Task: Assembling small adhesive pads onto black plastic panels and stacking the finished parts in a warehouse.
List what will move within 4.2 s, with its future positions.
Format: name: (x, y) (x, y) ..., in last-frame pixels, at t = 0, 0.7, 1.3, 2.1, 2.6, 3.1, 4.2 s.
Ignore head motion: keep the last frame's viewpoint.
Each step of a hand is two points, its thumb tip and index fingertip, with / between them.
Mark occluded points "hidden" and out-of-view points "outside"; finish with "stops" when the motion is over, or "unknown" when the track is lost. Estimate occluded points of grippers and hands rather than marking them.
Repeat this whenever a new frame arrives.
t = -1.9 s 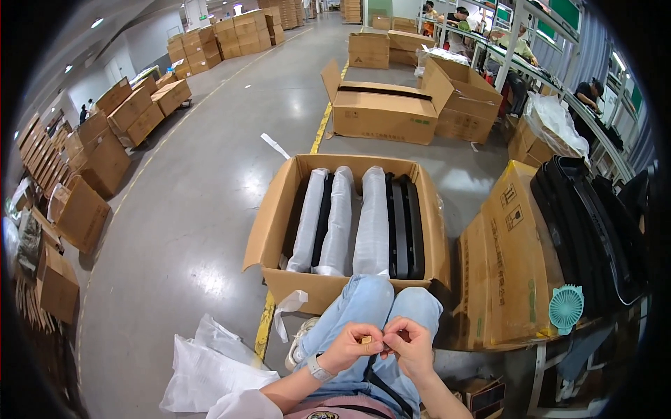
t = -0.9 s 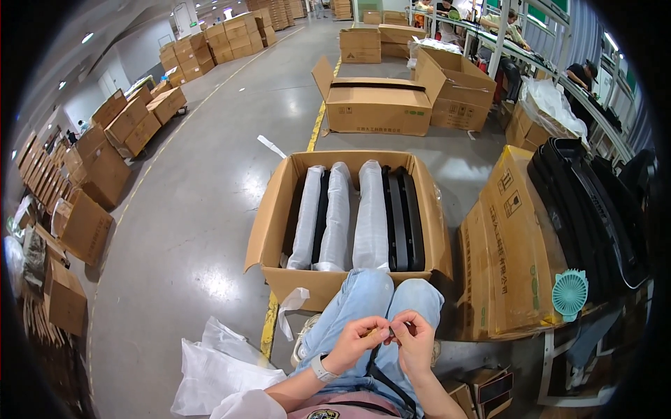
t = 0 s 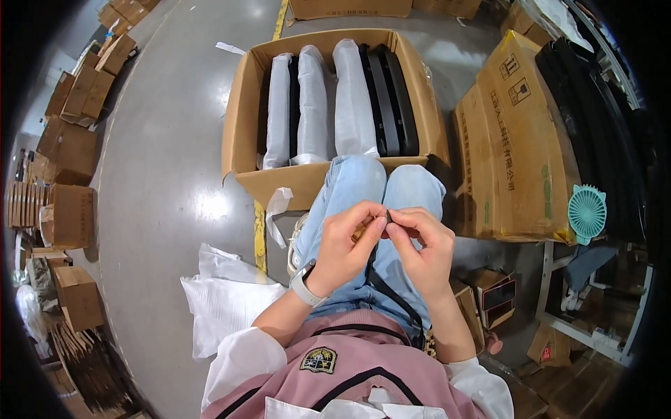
black plastic panel: (294, 105) (294, 105) (294, 105) (295, 96) (288, 100) (273, 103) (206, 166)
small black adhesive pad: (389, 217) (408, 216) (395, 222) hidden hidden (411, 242) (419, 278)
left hand: (384, 220)/(382, 218) (364, 221)/(363, 225) (348, 234)/(337, 239) (295, 135)/(295, 138) (281, 128)/(280, 132) (237, 146)/(230, 152) (183, 221)/(174, 236)
right hand: (392, 226)/(394, 214) (419, 215)/(413, 217) (407, 226)/(402, 227) (431, 244)/(430, 241) (439, 228)/(437, 228) (417, 245)/(417, 242) (424, 278)/(430, 271)

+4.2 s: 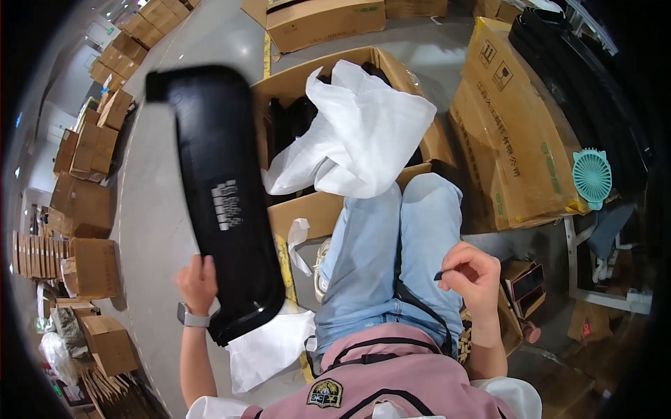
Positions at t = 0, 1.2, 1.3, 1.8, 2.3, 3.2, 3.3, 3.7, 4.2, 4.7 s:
black plastic panel: (225, 204) (397, 263) (397, 264) (397, 265) (397, 267) (390, 256) (390, 256) (426, 217) hidden (594, 72)
small black adhesive pad: (438, 275) (424, 260) (422, 260) (421, 260) (419, 259) (413, 257) (413, 258) hidden hidden hidden
left hand: (210, 257)/(203, 271) (363, 236)/(348, 239) (364, 236)/(348, 240) (365, 236)/(349, 240) (365, 236)/(349, 239) (360, 234)/(344, 239) (359, 235)/(343, 239) (290, 202)/(292, 207) (353, 239)/(352, 247) (356, 239)/(354, 243)
right hand: (443, 275)/(448, 267) (432, 260)/(434, 253) (430, 258)/(432, 251) (427, 258)/(429, 251) (425, 257)/(428, 251) (474, 282)/(483, 267) (478, 280)/(486, 267) (535, 304)/(539, 314) unknown

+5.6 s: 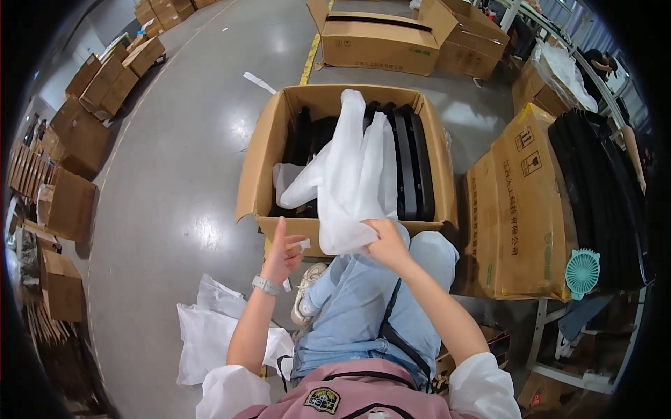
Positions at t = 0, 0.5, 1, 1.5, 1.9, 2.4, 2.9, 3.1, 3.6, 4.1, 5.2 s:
black plastic panel: hidden hidden (404, 168) (404, 168) (404, 168) (404, 168) (404, 168) (404, 168) (367, 153) (370, 153) (400, 321)
white foam wrapping sheet: (348, 178) (358, 184) (320, 200) (376, 137) (460, 275) (489, 288) (446, 305) (445, 318) (475, 314) stops
left hand: (286, 218)/(312, 240) (365, 185)/(378, 195) (407, 208)/(408, 215) (523, 285)/(518, 280) (491, 320)/(492, 311) (410, 271)/(405, 280) (395, 263)/(393, 276) (386, 242)/(385, 257) (371, 181)/(356, 182) (368, 166)/(361, 170) (340, 308)/(345, 311)
right hand: (366, 233)/(360, 230) (356, 269)/(347, 250) (362, 227)/(378, 165) (452, 144)/(450, 126) (444, 303)/(446, 221) (466, 332)/(474, 327) (422, 331)/(422, 332) (412, 346)/(412, 346) (423, 335)/(423, 333) (417, 341)/(414, 340) (417, 364)/(432, 362)

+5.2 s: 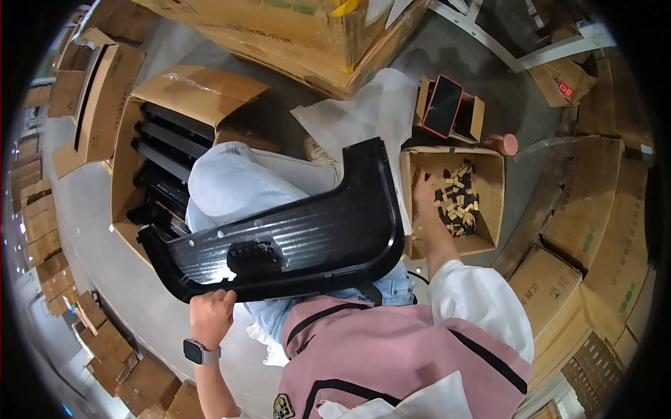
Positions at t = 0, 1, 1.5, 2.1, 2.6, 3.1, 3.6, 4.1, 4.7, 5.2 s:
black plastic panel: (270, 251) (270, 256) (272, 254) (275, 241) (274, 221) stops
small black adhesive pad: hidden hidden hidden hidden (438, 154) (217, 265) (208, 265) (244, 249) (267, 235) (272, 233)
tan backing paper: hidden hidden hidden hidden hidden hidden hidden (225, 266) (214, 275) (216, 275)
left hand: (228, 303)/(228, 304) (242, 308)/(238, 311) (245, 305)/(240, 308) (247, 298)/(241, 300) (263, 272)/(255, 280) (224, 281)/(223, 274) (215, 281)/(215, 280) (221, 274)/(222, 276) (213, 281)/(217, 283) (215, 281)/(220, 283)
right hand: (415, 189)/(424, 171) (402, 178)/(401, 180) (398, 177)/(401, 177) (415, 173)/(411, 173) (449, 150)/(442, 150) (232, 268)/(215, 275) (225, 270)/(210, 270) (252, 249)/(250, 246) (281, 242)/(275, 241) (284, 243)/(282, 241)

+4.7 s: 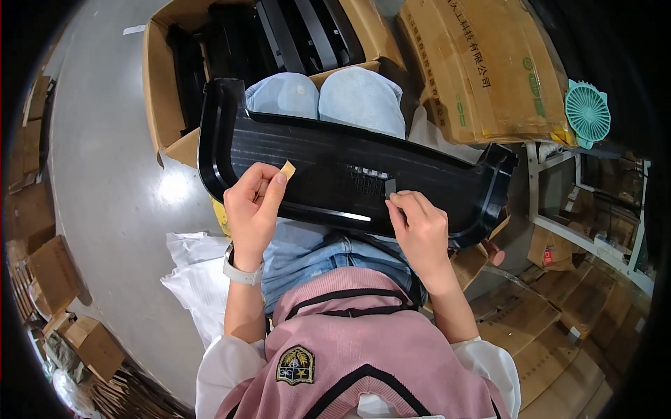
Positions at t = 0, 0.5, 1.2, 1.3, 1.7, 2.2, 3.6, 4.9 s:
black plastic panel: (356, 178) (356, 178) (352, 178) (366, 173) hidden hidden (595, 41) (595, 41)
black plastic panel: (285, 37) (285, 37) (285, 37) (285, 37) (285, 37) (285, 37) (274, 29) (346, 168)
tan backing paper: (287, 170) (289, 172) (274, 228) (277, 267) hidden hidden hidden hidden
left hand: (281, 175)/(279, 180) (282, 177)/(280, 182) (268, 234)/(260, 234) (269, 276)/(265, 264) (321, 272)/(308, 264) (329, 217)/(318, 224) (283, 39)/(272, 52) (309, 220)/(301, 213)
right hand: (393, 203)/(399, 200) (389, 205)/(394, 203) (412, 244)/(432, 247) (429, 249)/(450, 253) unknown

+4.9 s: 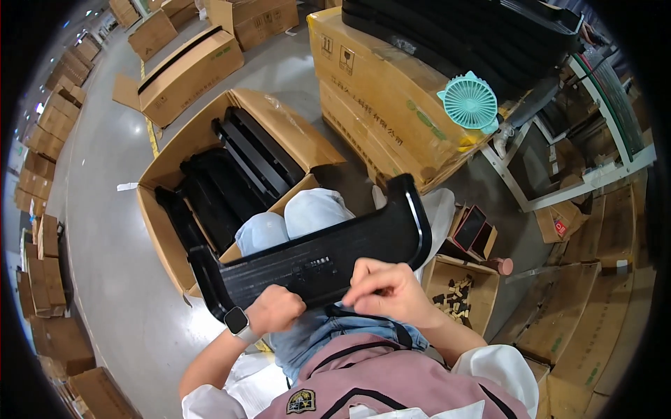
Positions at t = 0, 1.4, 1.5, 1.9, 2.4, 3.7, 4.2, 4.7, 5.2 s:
black plastic panel: (312, 270) (288, 264) (288, 264) (288, 264) (288, 264) (300, 269) (417, 16) (544, 3) outside
small black adhesive pad: hidden (324, 274) (325, 277) (355, 254) (334, 261) (323, 268) (457, 39) hidden hidden
tan backing paper: hidden hidden hidden (255, 285) (261, 293) (244, 305) hidden hidden hidden
left hand: (300, 316)/(292, 312) (318, 278)/(312, 279) (320, 280)/(314, 280) (251, 287)/(251, 289) (256, 293)/(255, 296) (229, 301)/(234, 304) (310, 352)/(301, 353) (321, 288)/(321, 303) (329, 274)/(331, 285)
right hand: (355, 312)/(347, 303) (326, 274)/(319, 272) (328, 276)/(320, 273) (361, 260)/(363, 255) (340, 271)/(341, 267) (394, 289)/(406, 278) (540, 149)/(564, 150) (559, 21)/(564, 18) outside

